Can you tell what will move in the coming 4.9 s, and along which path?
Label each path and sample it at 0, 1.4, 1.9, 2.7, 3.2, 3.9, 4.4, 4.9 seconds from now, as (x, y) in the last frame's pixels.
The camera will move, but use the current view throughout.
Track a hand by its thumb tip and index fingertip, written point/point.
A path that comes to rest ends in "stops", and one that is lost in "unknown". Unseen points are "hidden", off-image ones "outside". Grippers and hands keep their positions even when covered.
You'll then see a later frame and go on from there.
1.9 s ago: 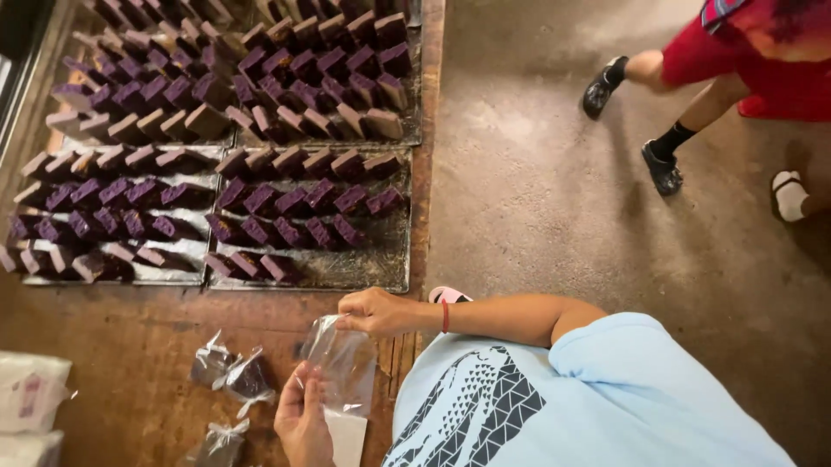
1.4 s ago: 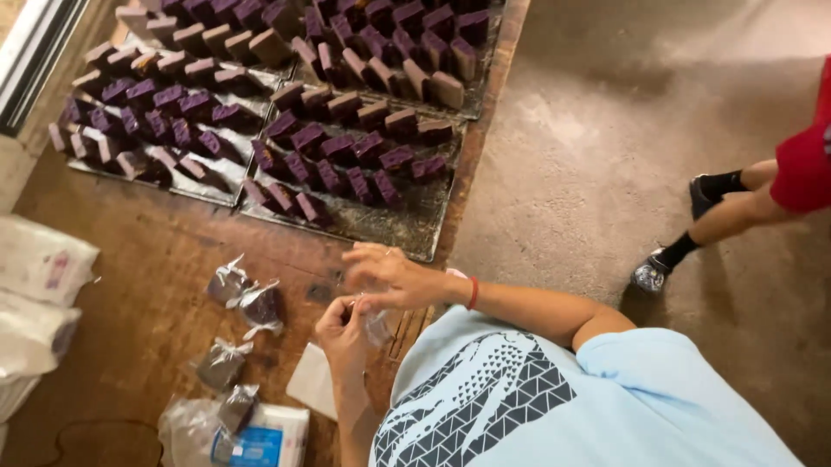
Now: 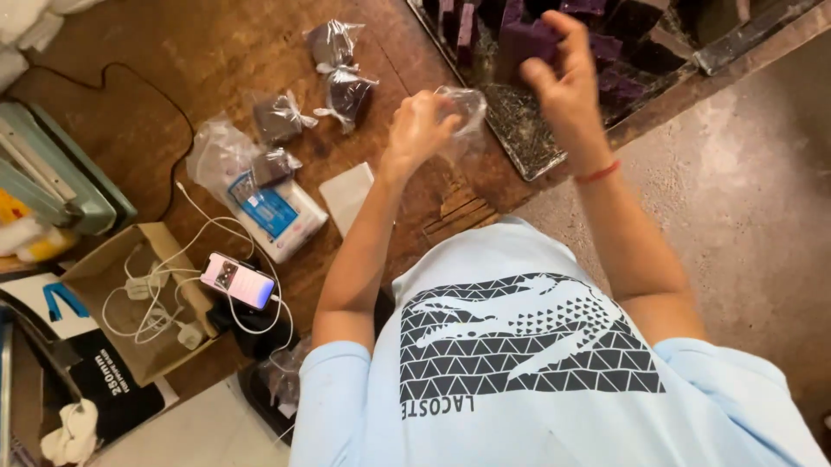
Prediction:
clear plastic bag: (464, 119) (451, 99) (420, 93) (393, 138) (518, 161) (488, 155) (252, 37) (215, 38)
purple bar: (526, 49) (452, 108) (417, 80) (394, 137) (514, 167) (485, 157) (256, 41) (219, 37)
left hand: (451, 120)/(445, 105) (448, 119)/(441, 78) (426, 127)/(426, 121) (374, 107)/(366, 116) (485, 134)/(486, 131) (445, 131)/(450, 137) (252, 83)/(265, 75) (418, 148)/(417, 143)
right hand: (529, 75)/(546, 30) (479, 106)/(490, 103) (477, 105)/(474, 112) (436, 148)/(423, 139) (497, 123)/(492, 123) (489, 161)/(488, 150) outside (511, 166)/(504, 158)

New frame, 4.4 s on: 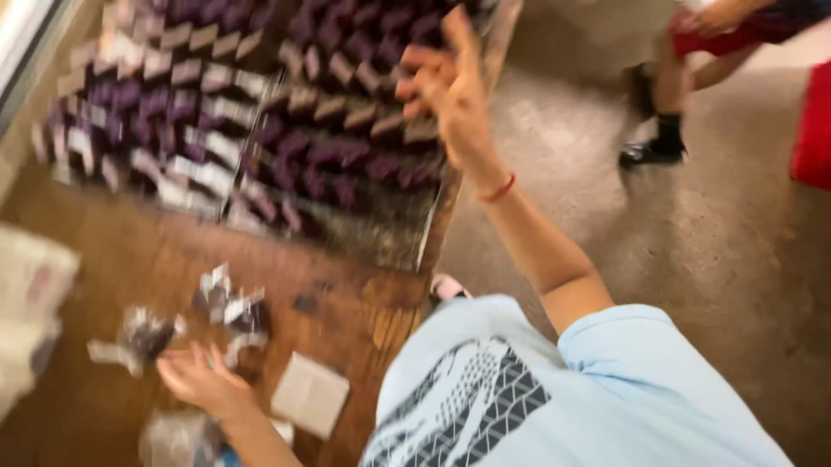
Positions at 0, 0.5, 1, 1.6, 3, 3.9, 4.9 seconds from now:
clear plastic bag: (143, 337) (111, 360) stops
purple bar: (148, 337) (115, 356) stops
clear plastic bag: hidden (346, 318) (364, 299) (353, 297) (363, 287) (394, 322) (334, 314)
purple bar: (418, 175) (418, 175) (418, 175) (418, 175) (418, 175) hidden (351, 318)
left hand: (165, 366)/(174, 351) (329, 308)/(327, 305) (348, 289)/(342, 281) (321, 301)/(317, 293) (341, 306)/(349, 307) (365, 345)/(363, 330) (321, 333)/(313, 317)
right hand: (420, 82)/(440, 29) (396, 272)/(390, 268) (368, 295)/(372, 303) (371, 293)/(370, 296) (362, 312)/(367, 304) (405, 203)/(392, 188) (367, 318)/(343, 311)

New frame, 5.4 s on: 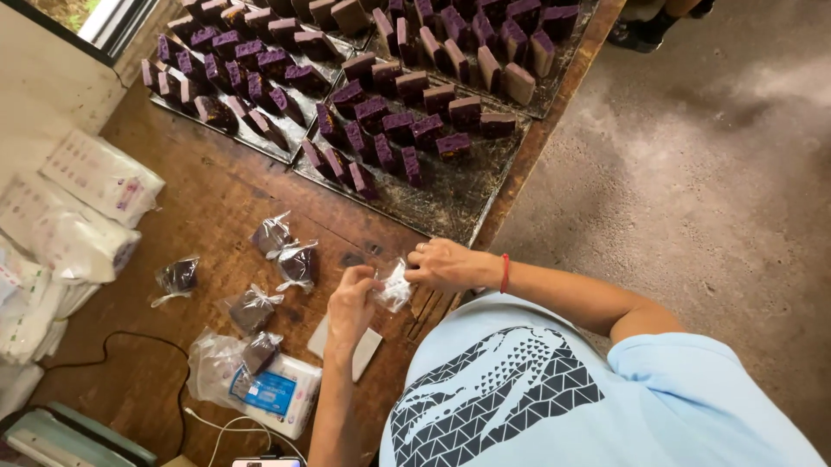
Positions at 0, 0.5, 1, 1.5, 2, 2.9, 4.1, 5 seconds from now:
clear plastic bag: (393, 285) (402, 221) (391, 221) (380, 221) (397, 230) (381, 211) (395, 217) (350, 204)
purple bar: (388, 248) (381, 201) (380, 214) (379, 226) (379, 239) (373, 217) (400, 226) (350, 222)
left hand: (370, 289)/(379, 285) (387, 232)/(369, 199) (395, 239)/(386, 197) (367, 241)/(351, 218) (352, 236)/(348, 230) (381, 226)/(330, 203) (419, 233)/(406, 206) (321, 209)/(312, 198)
right hand: (422, 277)/(414, 276) (404, 203)/(401, 175) (405, 219)/(399, 202) (404, 225)/(400, 223) (379, 200)/(377, 201) (380, 192)/(375, 187) (391, 198)/(383, 202) (359, 201)/(362, 205)

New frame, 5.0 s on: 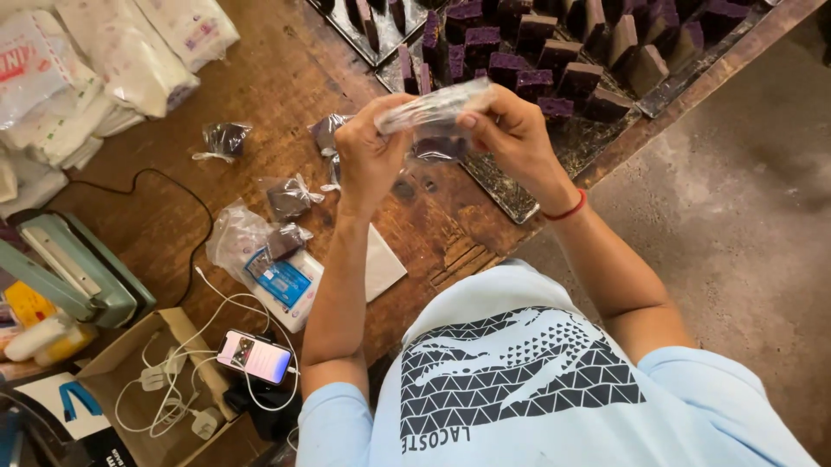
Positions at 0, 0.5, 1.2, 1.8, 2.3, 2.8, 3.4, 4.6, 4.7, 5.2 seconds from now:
clear plastic bag: (438, 123) (421, 81) (457, 174) (431, 169) (430, 225) (321, 203) (289, 189) stops
purple bar: (439, 140) (417, 82) (461, 180) (433, 174) (432, 229) (325, 203) (290, 189) stops
clear plastic bag: hidden hidden hidden hidden hidden hidden (384, 243) (496, 176) (509, 174) (486, 176)
left hand: (419, 114)/(416, 98) (421, 138)/(412, 134) (429, 157)/(433, 160) (420, 154)/(413, 148) (422, 208)/(419, 211) (345, 221)/(309, 215) (380, 241)/(370, 233) (489, 157)/(454, 135) (492, 146)/(485, 136) (464, 164)/(450, 159)
right hand: (465, 119)/(463, 125) (485, 118)/(479, 116) (433, 140)/(429, 138) (434, 157)/(430, 159) (432, 214)/(429, 213) (409, 233)/(402, 220) (454, 247)/(450, 241) (501, 166)/(482, 152) (502, 156)/(492, 158) (481, 149)/(490, 161)

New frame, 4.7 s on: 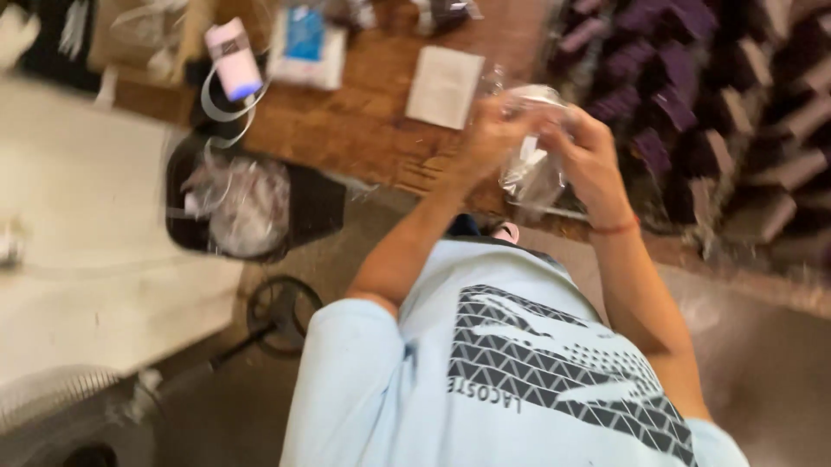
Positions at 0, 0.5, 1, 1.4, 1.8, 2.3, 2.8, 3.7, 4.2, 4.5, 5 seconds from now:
clear plastic bag: (532, 149) (535, 126) (517, 126) (528, 164) (492, 145) (547, 156) (543, 128) (541, 139) (561, 136) (539, 173) (431, 44)
purple bar: (615, 104) (615, 104) (615, 104) (615, 104) (608, 83) (584, 86) (569, 99) (552, 142) (565, 141) (546, 155) (428, 45)
left hand: (549, 110)/(556, 97) (515, 99)/(514, 85) (499, 103)/(501, 107) (531, 133)/(531, 138) (497, 114)/(511, 81) (554, 108)/(577, 46) (575, 116)/(593, 59) (600, 73)/(601, 84) (591, 119)/(592, 107) (562, 118)/(566, 118) (449, 28)/outside
right hand: (545, 127)/(538, 121) (541, 104)/(536, 124) (550, 110)/(575, 101) (585, 136)/(590, 135) (607, 102)/(626, 82) (587, 108)/(607, 78) (599, 109)/(611, 97) (620, 122)/(624, 111) (604, 112)/(601, 108) (573, 124)/(576, 109) (513, 85)/(515, 70)

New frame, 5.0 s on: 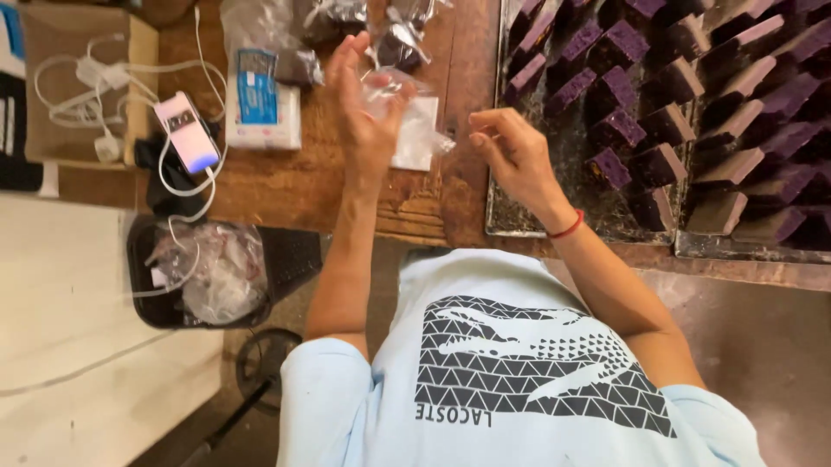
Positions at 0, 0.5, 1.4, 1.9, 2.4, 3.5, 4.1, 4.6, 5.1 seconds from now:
clear plastic bag: (386, 93) (337, 85) stops
purple bar: (383, 96) (341, 84) stops
clear plastic bag: hidden (516, 124) (546, 150) (530, 182) (513, 130) (553, 143) (545, 160) (539, 182) (522, 168)
purple bar: (612, 170) (612, 170) hidden hidden (595, 136) (563, 138) (552, 159) (548, 166) (528, 158)
left hand: (405, 92)/(366, 52) (502, 98)/(503, 85) (531, 125)/(531, 126) (531, 151)/(538, 148) (507, 125)/(516, 95) (535, 146)/(554, 116) (540, 113)/(536, 113) (553, 133)/(552, 123) (541, 122)/(546, 128)
right hand: (475, 136)/(474, 122) (560, 116)/(552, 118) (585, 142)/(610, 136) (574, 163)/(576, 164) (589, 156)/(618, 125) (574, 161)/(580, 148) (580, 147)/(578, 147) (561, 123)/(554, 118) (548, 135)/(562, 116)

